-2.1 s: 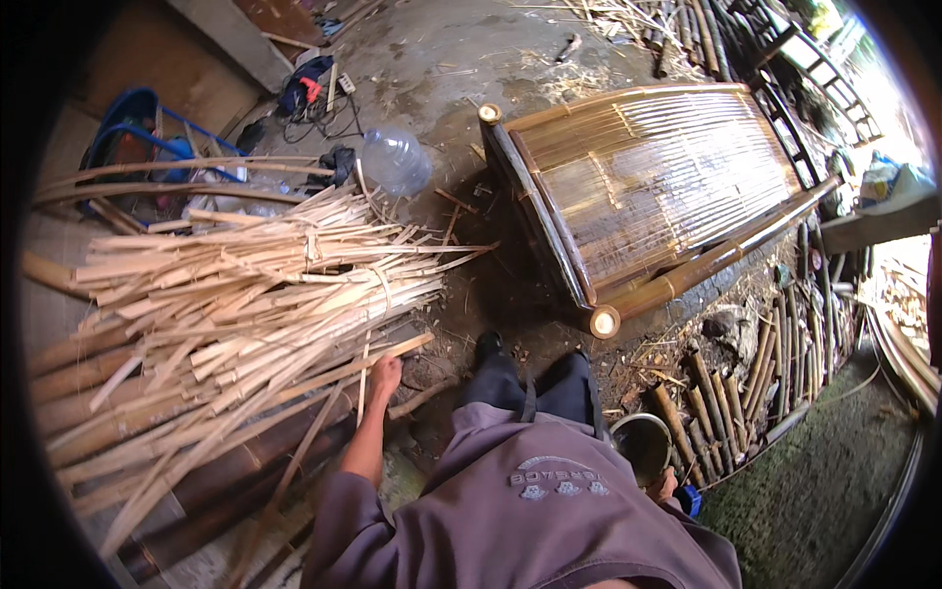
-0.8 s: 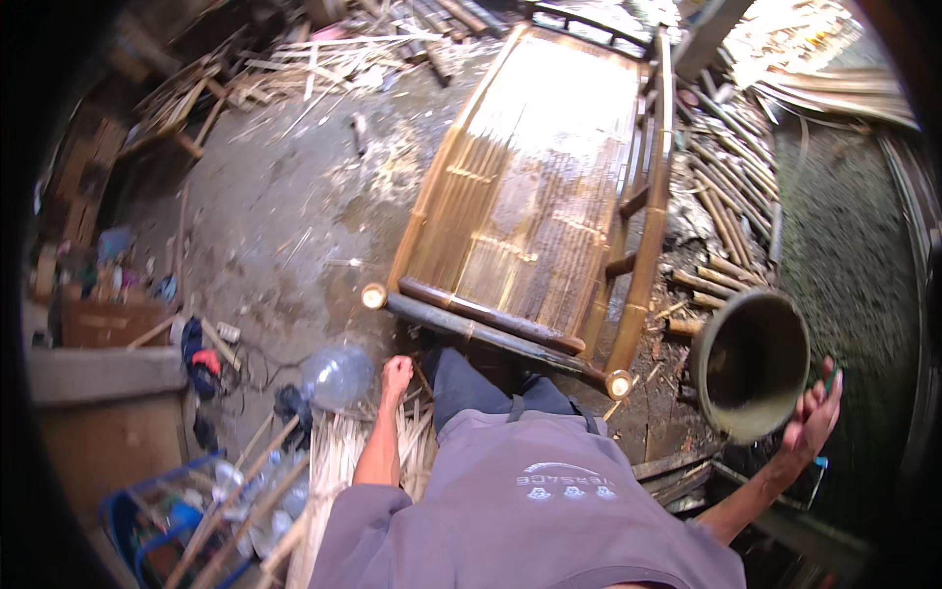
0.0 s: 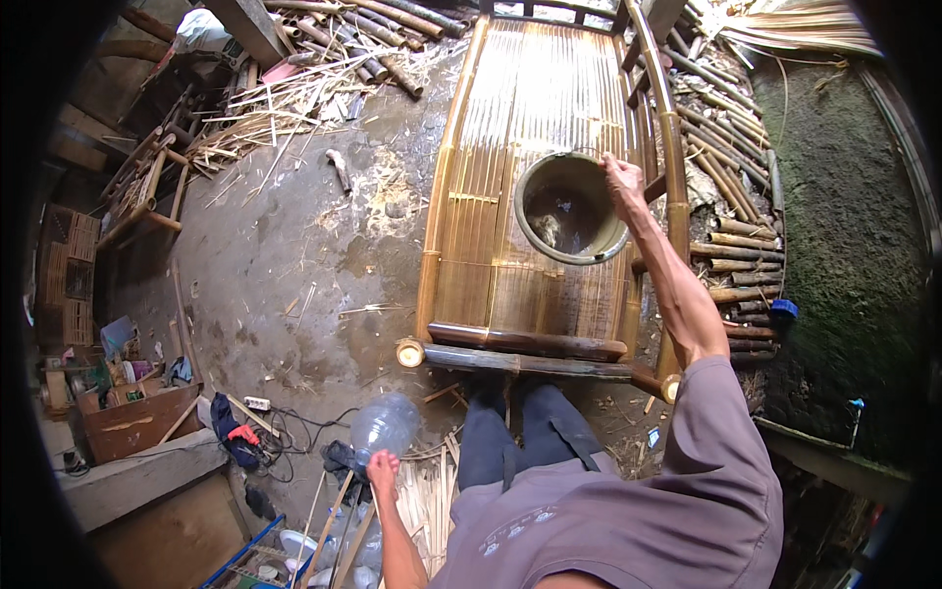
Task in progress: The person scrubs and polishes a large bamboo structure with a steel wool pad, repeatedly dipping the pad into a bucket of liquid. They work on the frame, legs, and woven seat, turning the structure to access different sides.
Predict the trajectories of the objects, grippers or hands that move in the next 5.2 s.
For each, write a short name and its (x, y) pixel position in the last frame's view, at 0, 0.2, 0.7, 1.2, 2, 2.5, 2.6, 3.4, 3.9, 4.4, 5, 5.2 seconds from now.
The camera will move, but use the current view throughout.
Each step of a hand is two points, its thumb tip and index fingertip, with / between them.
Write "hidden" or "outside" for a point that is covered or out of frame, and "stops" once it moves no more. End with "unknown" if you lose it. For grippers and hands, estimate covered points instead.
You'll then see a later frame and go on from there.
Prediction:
steel wool scrubbing pad: (546, 228) (546, 228) (546, 228) (553, 225) (564, 199) (566, 193) (564, 188) (580, 372) (626, 367) (580, 371) (615, 373) (595, 381)
small green-handled tool: (731, 226) (695, 201) (619, 160) (617, 174) stops
left hand: (384, 452)/(389, 452) (424, 482)/(429, 482) (453, 460)/(458, 460) (487, 407)/(488, 407) (563, 207)/(548, 196) (554, 184)/(550, 184) (557, 185)/(549, 182) (424, 349)/(420, 344) (408, 335)/(406, 334) stops
right hand: (607, 152)/(601, 165) (579, 156)/(575, 168) (619, 158)/(626, 154) (540, 223)/(548, 215) (589, 193)/(568, 184) (586, 187)/(577, 185) (577, 185)/(571, 180) (561, 364)/(568, 363) (598, 355)/(604, 359) (608, 368)/(616, 373) (617, 366)/(625, 364) (590, 369)/(597, 363)

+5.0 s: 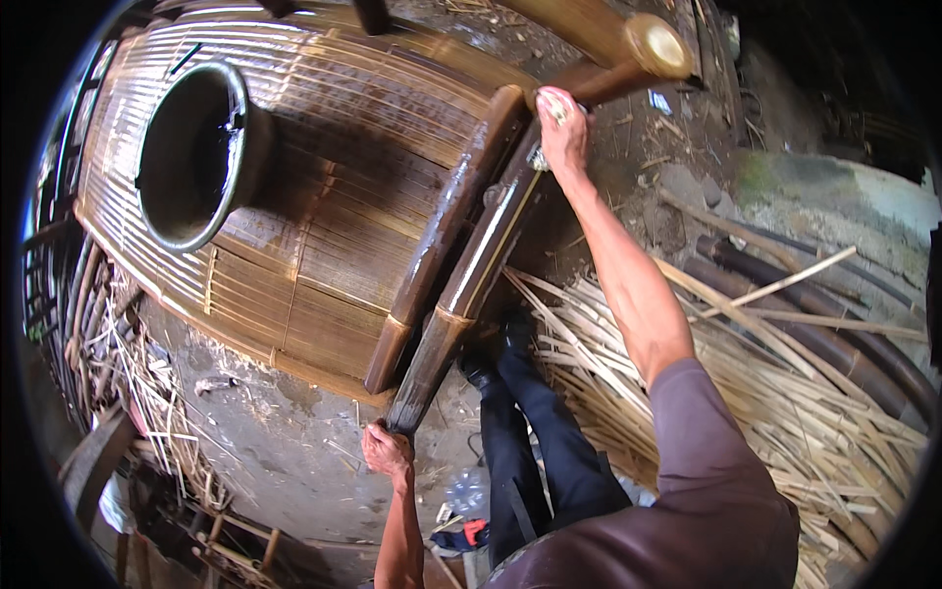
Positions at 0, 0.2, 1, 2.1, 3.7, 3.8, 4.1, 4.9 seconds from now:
steel wool scrubbing pad: (549, 130) (545, 166) (520, 150) (383, 423) (440, 286) (445, 293) (451, 301) (446, 294)
left hand: (371, 425)/(379, 422) (376, 424)/(384, 423) (390, 427)/(391, 422) (365, 464)/(348, 454) (367, 452)/(350, 446) (367, 450)/(349, 447) (369, 442)/(349, 446) (375, 435)/(350, 441)
right hand: (536, 123)/(539, 107) (521, 167)/(516, 151) (503, 173)/(507, 156) (384, 421)/(392, 409) (428, 308)/(440, 294) (435, 305)/(446, 290) (444, 296)/(454, 280) (437, 307)/(454, 292)

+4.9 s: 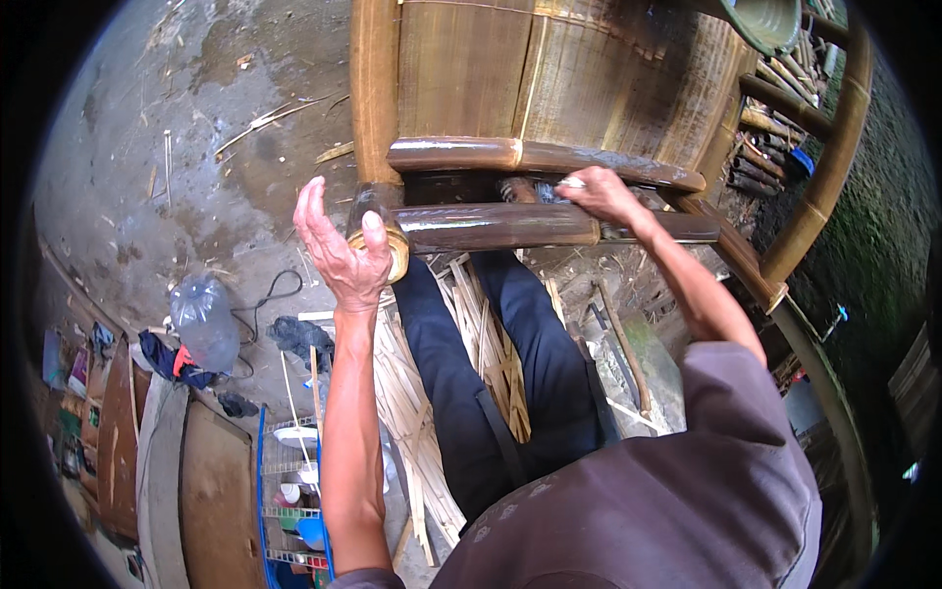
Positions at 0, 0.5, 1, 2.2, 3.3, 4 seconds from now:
steel wool scrubbing pad: (556, 190) (640, 197) (628, 195) (525, 180) (569, 215) (646, 210)
left hand: (368, 212)/(319, 181) (361, 212)/(315, 185) (355, 213)/(312, 186) (370, 213)/(331, 183) (367, 206)/(338, 174) (332, 197)/(326, 166)
right hand: (543, 187)/(555, 195) (617, 199)/(623, 198) (641, 198)/(644, 193) (528, 189)/(526, 179) (573, 224)/(590, 210) (603, 214)/(623, 208)

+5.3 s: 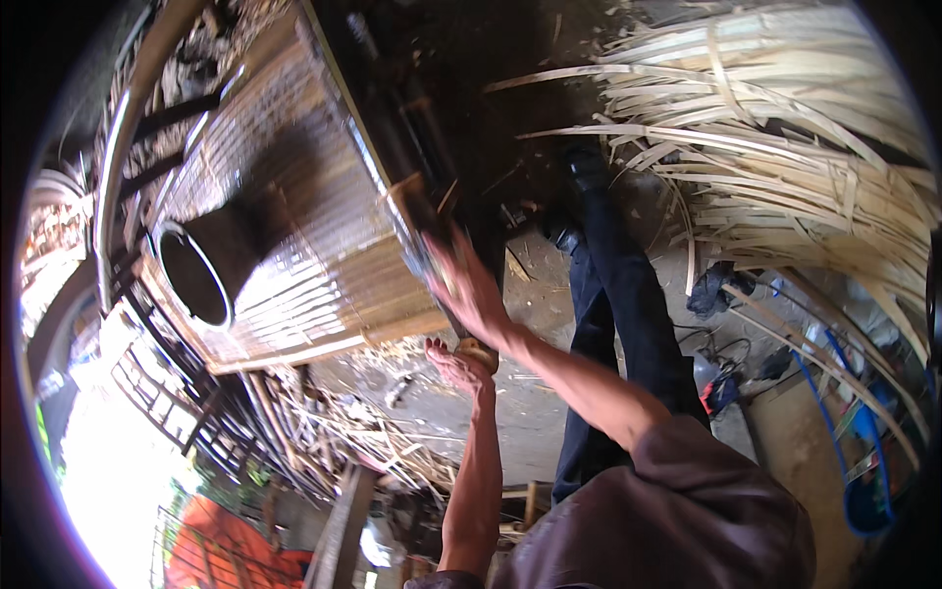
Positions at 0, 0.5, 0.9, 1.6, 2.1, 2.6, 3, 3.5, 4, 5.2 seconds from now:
steel wool scrubbing pad: (427, 261) (444, 183) (422, 195) (456, 250) (386, 73) (366, 75) (390, 119) (408, 81) outside outside
left hand: (429, 344)/(424, 338) (369, 96)/(311, 110) (378, 92)/(321, 115) (373, 114)/(317, 115) (352, 112)/(314, 120) (364, 110)/(321, 120) (365, 113)/(319, 126) (367, 125)/(323, 133) (388, 140)/(348, 135) (399, 123)/(347, 120)
right hand: (430, 276)/(423, 243) (424, 178)/(433, 182) (407, 210)/(425, 214) (467, 217)/(439, 217) (375, 76)/(392, 72) (350, 76)/(366, 89) (404, 85)/(387, 79) (397, 56)/(388, 72) outside outside

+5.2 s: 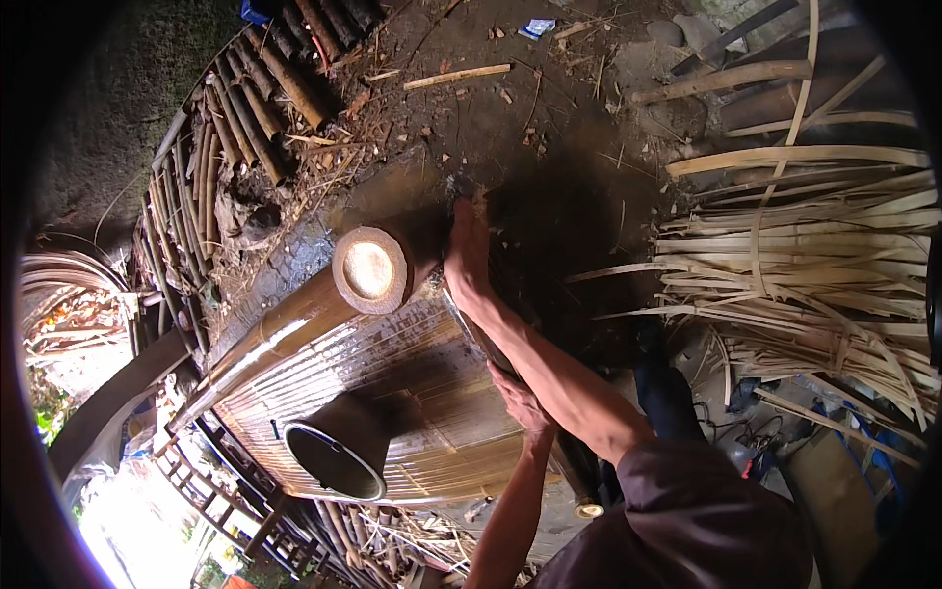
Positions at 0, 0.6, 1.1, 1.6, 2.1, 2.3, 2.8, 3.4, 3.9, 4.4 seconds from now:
steel wool scrubbing pad: (464, 194) (402, 182) (471, 325) (454, 278) (575, 443) (532, 398) (533, 456) (349, 396) (381, 454) (573, 482)
left hand: (542, 370)/(494, 362) (532, 360)/(487, 358) (535, 366)/(501, 357) (509, 366)/(484, 355) (492, 470)/(485, 446) (567, 490)/(567, 476) (567, 486)/(580, 471) (584, 477)/(583, 467) (582, 479)/(582, 468) (568, 497)/(569, 473)
right hand: (468, 188)/(465, 187) (416, 186)/(421, 212) (466, 276)/(467, 246) (463, 282)/(453, 260) (566, 464)/(561, 466) (538, 420)/(526, 417) (516, 453)/(501, 452) (361, 403)/(353, 402) (357, 462)/(369, 454) (561, 484)/(562, 473)

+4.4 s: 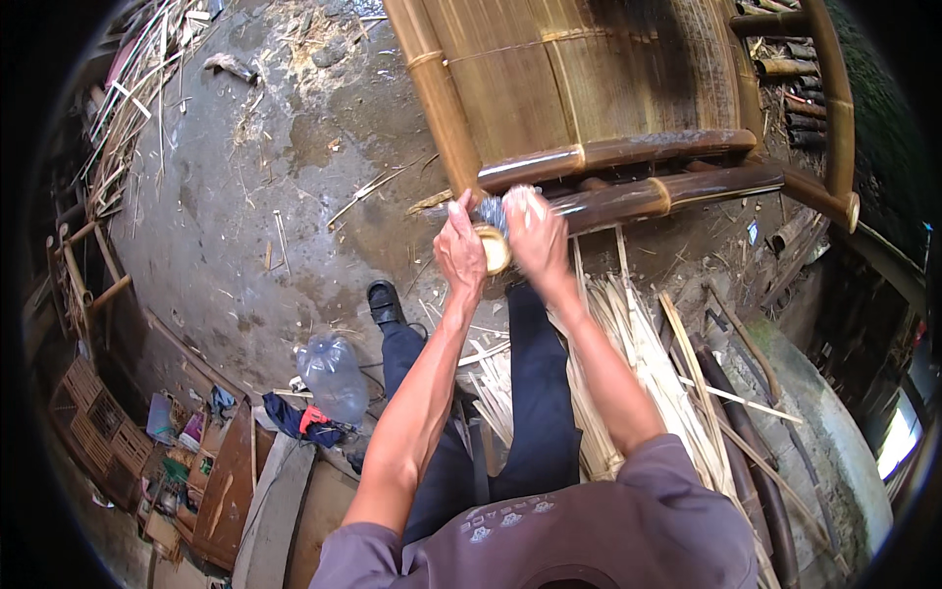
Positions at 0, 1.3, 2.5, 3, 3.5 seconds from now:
steel wool scrubbing pad: (500, 214) (550, 229) (503, 215) (498, 203) (557, 215)
left hand: (450, 205)/(468, 198) (349, 323)/(357, 321) (379, 427)/(385, 422) (357, 406)/(361, 401) (404, 266)/(409, 250)
right hand: (506, 195)/(510, 194) (543, 234)/(551, 228) (507, 222)/(507, 210) (508, 213)/(516, 197) (565, 217)/(571, 221)

